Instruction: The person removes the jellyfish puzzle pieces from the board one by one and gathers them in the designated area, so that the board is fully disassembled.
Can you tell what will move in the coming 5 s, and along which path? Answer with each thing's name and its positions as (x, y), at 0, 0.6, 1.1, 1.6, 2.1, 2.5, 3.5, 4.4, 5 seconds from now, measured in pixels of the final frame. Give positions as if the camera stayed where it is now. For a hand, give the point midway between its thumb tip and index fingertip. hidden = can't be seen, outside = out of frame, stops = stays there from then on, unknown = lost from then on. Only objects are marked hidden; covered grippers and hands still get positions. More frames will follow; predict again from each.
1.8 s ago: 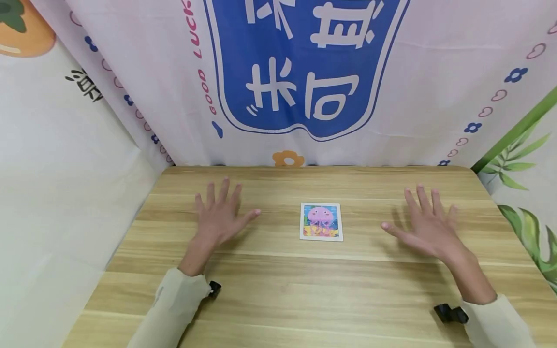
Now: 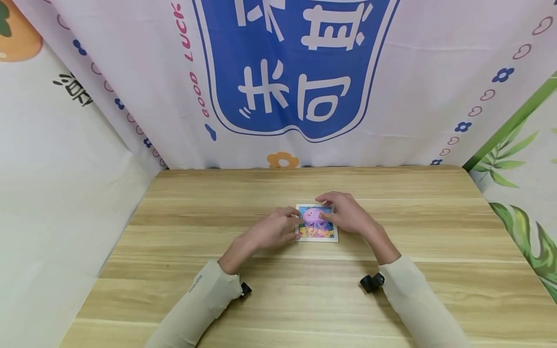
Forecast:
blue corner puzzle piece with pink patch: (305, 211) (305, 211) (304, 210) (304, 210) (304, 211) (304, 210) (305, 208) (329, 211) (342, 209)
right hand: (310, 208) (298, 209) (297, 211) (295, 210) (295, 211) (295, 212) (298, 203) (322, 204) (333, 203)

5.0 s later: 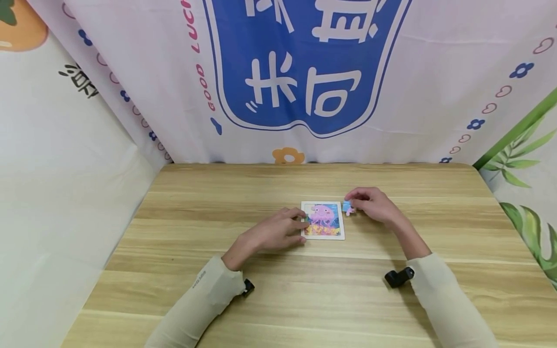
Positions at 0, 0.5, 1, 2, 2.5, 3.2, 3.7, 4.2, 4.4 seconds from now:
left hand: (300, 232) (301, 231) (301, 231) (300, 232) (306, 231) (311, 232) stops
right hand: (340, 201) (347, 200) (347, 197) (342, 195) (324, 200) (314, 209) stops

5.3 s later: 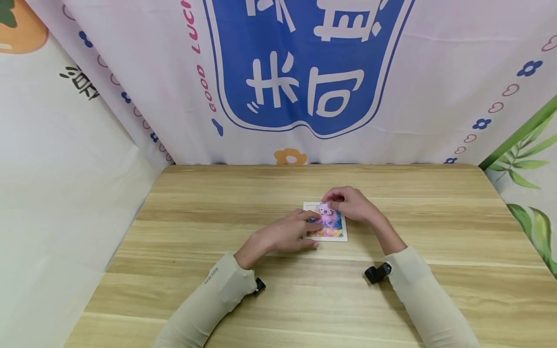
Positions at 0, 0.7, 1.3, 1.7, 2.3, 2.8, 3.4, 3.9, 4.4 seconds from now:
pink jellyfish face puzzle piece: (326, 209) (342, 209) (362, 205) (371, 203) (377, 204) (374, 205) stops
right hand: (319, 203) (335, 204) (353, 200) (363, 198) (368, 200) (366, 201) (367, 202) (367, 201) (359, 200)

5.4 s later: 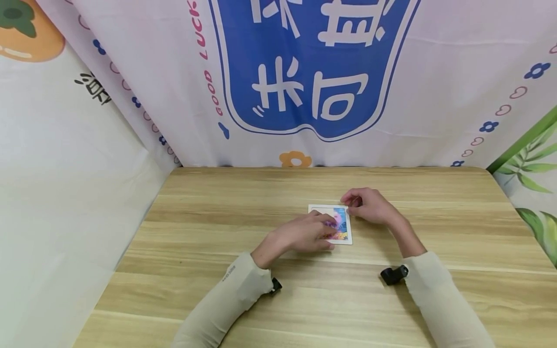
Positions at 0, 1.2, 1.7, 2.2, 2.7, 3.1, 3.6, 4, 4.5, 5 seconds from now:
blue corner puzzle piece with pink tab: (341, 213) (341, 214) (341, 213) (341, 213) (342, 211) (349, 210) (361, 209) (371, 208) (391, 209) (399, 208)
right hand: (337, 208) (332, 211) (331, 212) (334, 209) (335, 206) (342, 205) (353, 204) (364, 202) (381, 202) (389, 202)

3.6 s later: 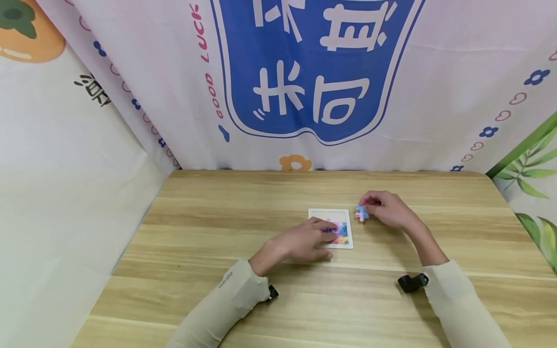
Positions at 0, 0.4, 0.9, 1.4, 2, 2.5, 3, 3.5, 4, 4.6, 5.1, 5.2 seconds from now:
blue corner puzzle piece with pink tab: (362, 213) (372, 212) (392, 213) (400, 212) stops
right hand: (353, 207) (364, 206) (382, 206) (390, 206) (389, 209) (389, 210) (381, 207) (354, 211) (328, 216) (313, 226) stops

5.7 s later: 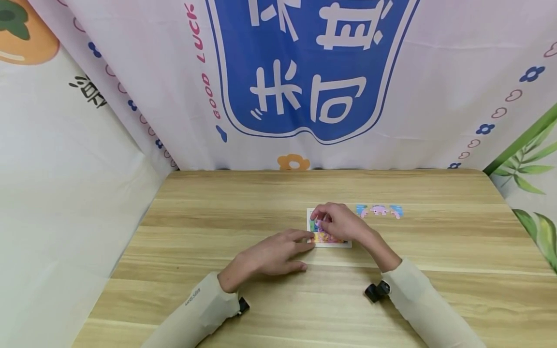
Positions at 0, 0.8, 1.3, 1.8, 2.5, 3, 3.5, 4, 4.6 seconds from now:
green and purple edge puzzle piece: (316, 225) (317, 225) (324, 225) (335, 226) (353, 224) (363, 224) stops
right hand: (310, 223) (308, 220) (316, 221) (327, 221) (345, 218) (353, 219) stops

